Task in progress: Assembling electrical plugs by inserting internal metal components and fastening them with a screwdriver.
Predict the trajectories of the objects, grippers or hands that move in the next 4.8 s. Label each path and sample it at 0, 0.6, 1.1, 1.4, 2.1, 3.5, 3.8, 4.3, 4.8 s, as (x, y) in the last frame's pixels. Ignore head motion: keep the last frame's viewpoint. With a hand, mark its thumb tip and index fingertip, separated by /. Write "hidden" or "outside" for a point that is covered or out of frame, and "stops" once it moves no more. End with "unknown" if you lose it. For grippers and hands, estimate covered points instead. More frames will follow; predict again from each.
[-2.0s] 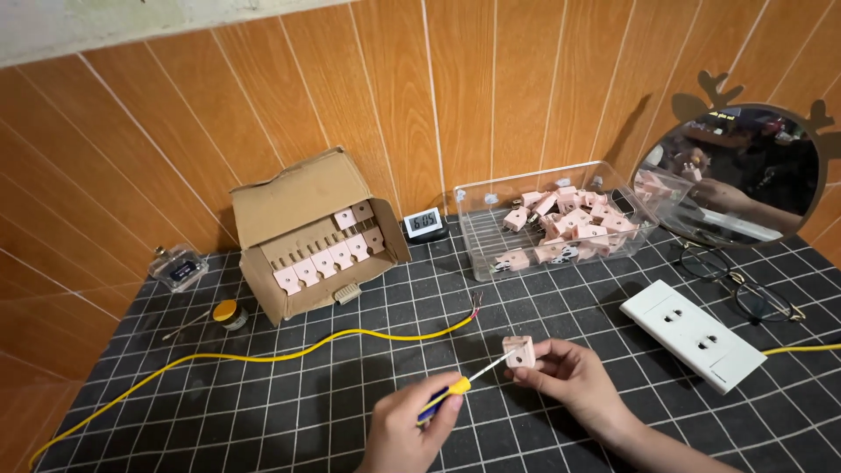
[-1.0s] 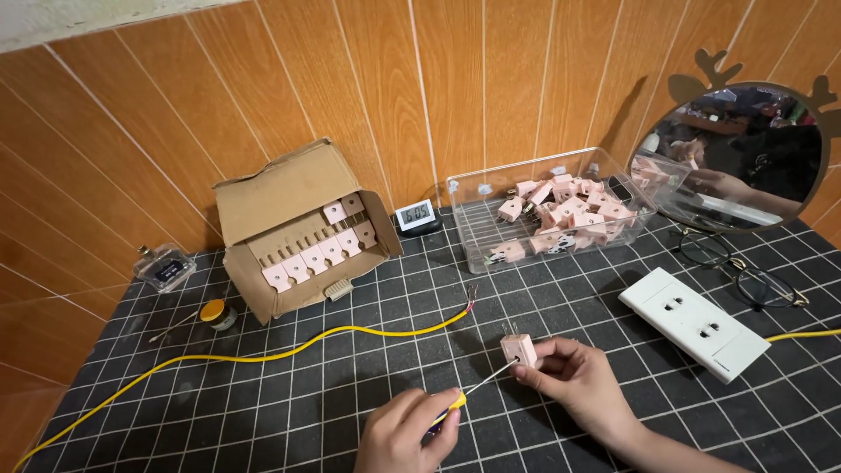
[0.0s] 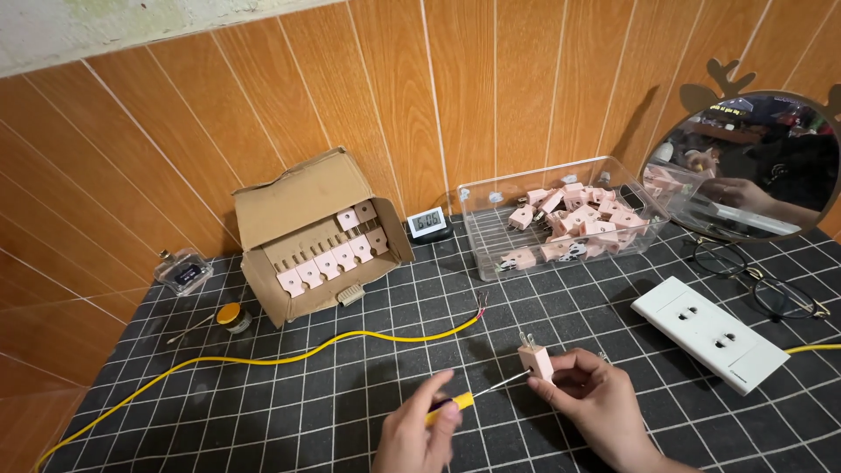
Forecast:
pink electrical plug: (536, 361) (535, 364) (534, 364) (533, 366) (534, 367) (541, 361) (546, 361) (545, 362) (503, 380)
left hand: (452, 408)/(458, 380) (446, 402)/(457, 383) (456, 408)/(462, 395) (454, 413)/(466, 406) (463, 420)/(459, 405) (462, 409)/(463, 380) (470, 422)/(478, 399) (456, 401)/(461, 386) (485, 393)/(484, 372)
right hand: (534, 385)/(539, 371) (532, 391)/(537, 373) (532, 391)/(537, 373) (532, 391)/(537, 375) (532, 393)/(536, 376) (538, 390)/(543, 373) (545, 388)/(551, 369) (537, 383)/(550, 373) (523, 441)/(509, 393)

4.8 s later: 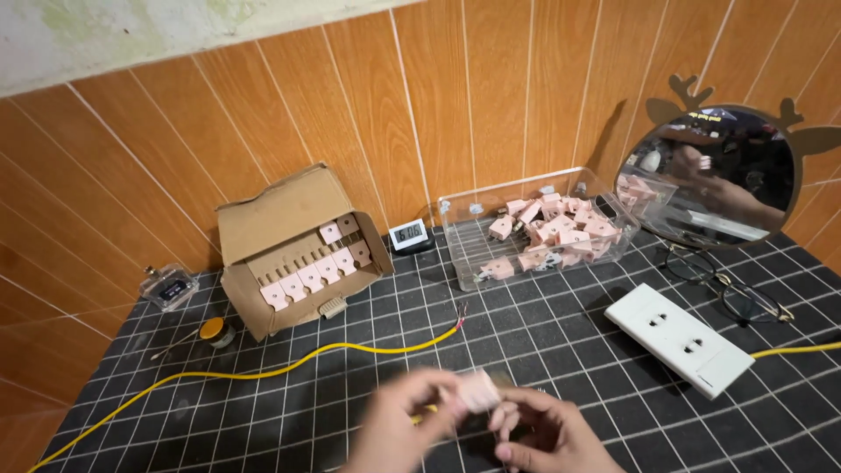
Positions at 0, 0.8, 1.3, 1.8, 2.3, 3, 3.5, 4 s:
pink electrical plug: (477, 392) hidden hidden hidden (312, 241) stops
left hand: (459, 405)/(460, 384) (313, 263)/(320, 253) (308, 262)/(317, 251) (315, 265)/(326, 251) (345, 284)/(347, 264) outside/(462, 437) outside/(462, 437) outside/(461, 435)
right hand: (497, 453)/(485, 404) (499, 438)/(491, 428) (497, 437)/(491, 432) (495, 437)/(490, 437) (495, 443)/(490, 442) (494, 438)/(489, 439) (517, 226)/(515, 221) (517, 229)/(512, 225)

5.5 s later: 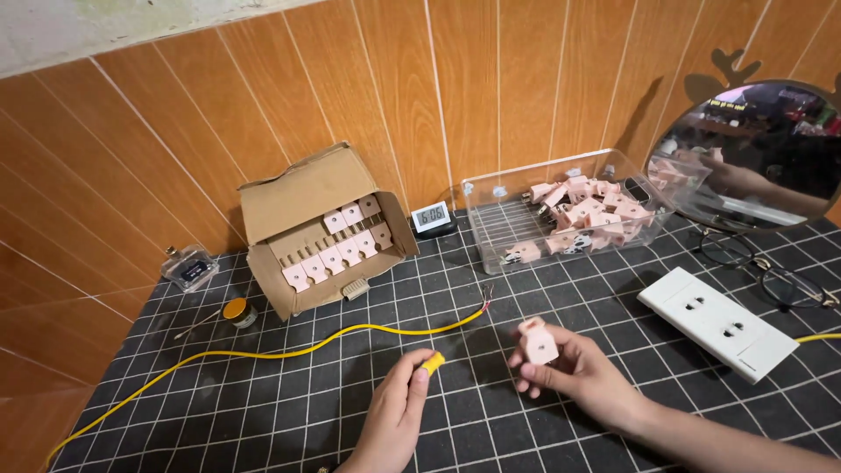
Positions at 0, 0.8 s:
yellow-handled screwdriver: (440, 359) (461, 391)
left hand: (425, 374)/(438, 355) (455, 407)/(458, 377)
right hand: (522, 375)/(510, 343) (535, 350)/(511, 347)

